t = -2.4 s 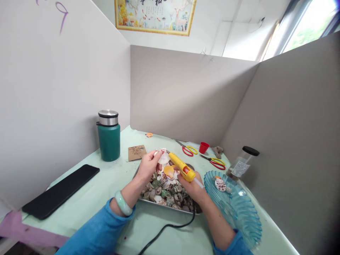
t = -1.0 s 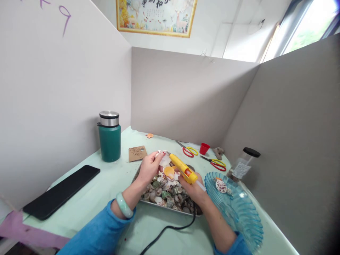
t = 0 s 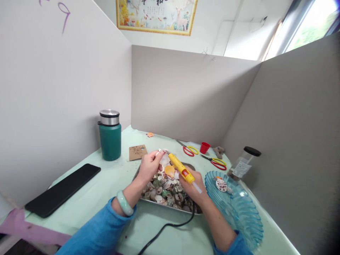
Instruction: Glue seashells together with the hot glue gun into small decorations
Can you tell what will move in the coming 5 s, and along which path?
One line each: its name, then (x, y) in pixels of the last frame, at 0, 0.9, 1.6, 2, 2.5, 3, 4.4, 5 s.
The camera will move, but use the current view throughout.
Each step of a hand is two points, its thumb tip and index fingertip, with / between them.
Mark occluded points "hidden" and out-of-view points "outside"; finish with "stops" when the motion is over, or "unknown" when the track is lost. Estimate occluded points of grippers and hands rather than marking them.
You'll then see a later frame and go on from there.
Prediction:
left hand: (163, 153)/(163, 163) (163, 154)/(163, 160) (166, 155)/(166, 162) (166, 154)/(167, 160) (169, 158)/(169, 161) (170, 158)/(170, 162) (163, 153)/(164, 154) (162, 153)/(162, 154)

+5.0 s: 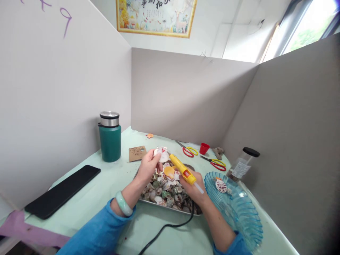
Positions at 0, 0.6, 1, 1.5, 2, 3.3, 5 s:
left hand: (161, 154)/(162, 155) (168, 157)/(167, 161) (167, 157)/(167, 160) (167, 157)/(169, 159) (167, 157)/(170, 158) (166, 157)/(167, 157) (163, 155)/(164, 155)

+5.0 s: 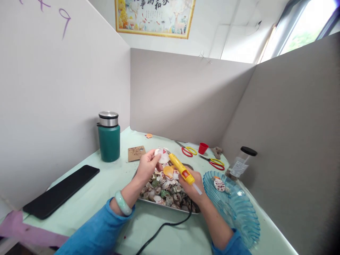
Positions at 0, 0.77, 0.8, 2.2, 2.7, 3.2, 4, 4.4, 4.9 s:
yellow hot glue gun: (182, 169) (179, 170) (179, 170) (183, 167) (168, 179) (168, 185) stops
white seashell decoration with red marks: (162, 156) (160, 155) (159, 155) (160, 156) (156, 152) (170, 164) (172, 167) stops
left hand: (162, 155)/(163, 155) (159, 152)/(160, 152) (159, 152)/(160, 151) (160, 153)/(158, 155) (156, 151)/(155, 149) (171, 161)/(172, 163) (173, 164)/(175, 163) (170, 160)/(171, 163) (171, 161)/(171, 165)
right hand: (181, 177)/(176, 170) (180, 178)/(174, 172) (180, 178)/(174, 172) (181, 175)/(177, 169) (168, 188)/(169, 175) (180, 168)/(179, 165) (177, 170)/(179, 176) (176, 171)/(179, 177) (180, 169)/(179, 171)

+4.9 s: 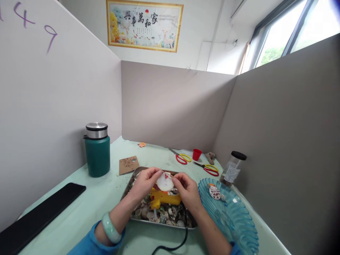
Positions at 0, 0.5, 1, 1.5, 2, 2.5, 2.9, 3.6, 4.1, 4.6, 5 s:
left hand: (163, 172)/(164, 176) (164, 171)/(165, 177) (163, 173)/(165, 177) (161, 170)/(164, 174) (166, 178)/(167, 176) (167, 178)/(165, 178) (169, 182)/(168, 178) (165, 177)/(166, 179) stops
right hand: (174, 179)/(173, 182) (174, 180)/(175, 186) (174, 182)/(175, 187) (168, 186)/(173, 192) (173, 181)/(174, 188) (172, 182)/(173, 188) (174, 181)/(175, 188) (172, 182)/(175, 191) stops

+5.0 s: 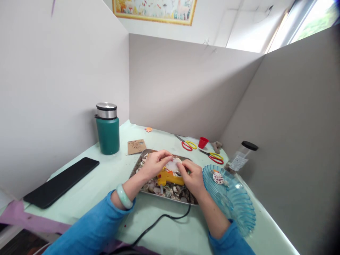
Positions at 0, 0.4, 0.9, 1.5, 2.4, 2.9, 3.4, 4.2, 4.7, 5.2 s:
yellow hot glue gun: (168, 179) (168, 179) (168, 179) (168, 179) (166, 167) (194, 153) (183, 160) (183, 160) (185, 159) (180, 161)
white seashell decoration with red marks: (173, 165) (173, 164) (172, 167) (170, 163) (154, 145) (159, 148) (159, 149) (161, 151) stops
left hand: (172, 158)/(173, 160) (174, 160)/(173, 160) (174, 163)/(174, 161) (176, 160)/(176, 161) (155, 140)/(158, 144) (160, 144)/(161, 148) (161, 145)/(162, 150) (164, 147)/(162, 154) stops
right hand: (179, 164)/(181, 173) (179, 164)/(179, 172) (179, 164)/(177, 166) (179, 164)/(179, 171) (170, 174)/(171, 173) (184, 162)/(181, 157) (176, 168)/(174, 163) (176, 168)/(173, 164) (178, 168)/(175, 163) (175, 170)/(172, 164)

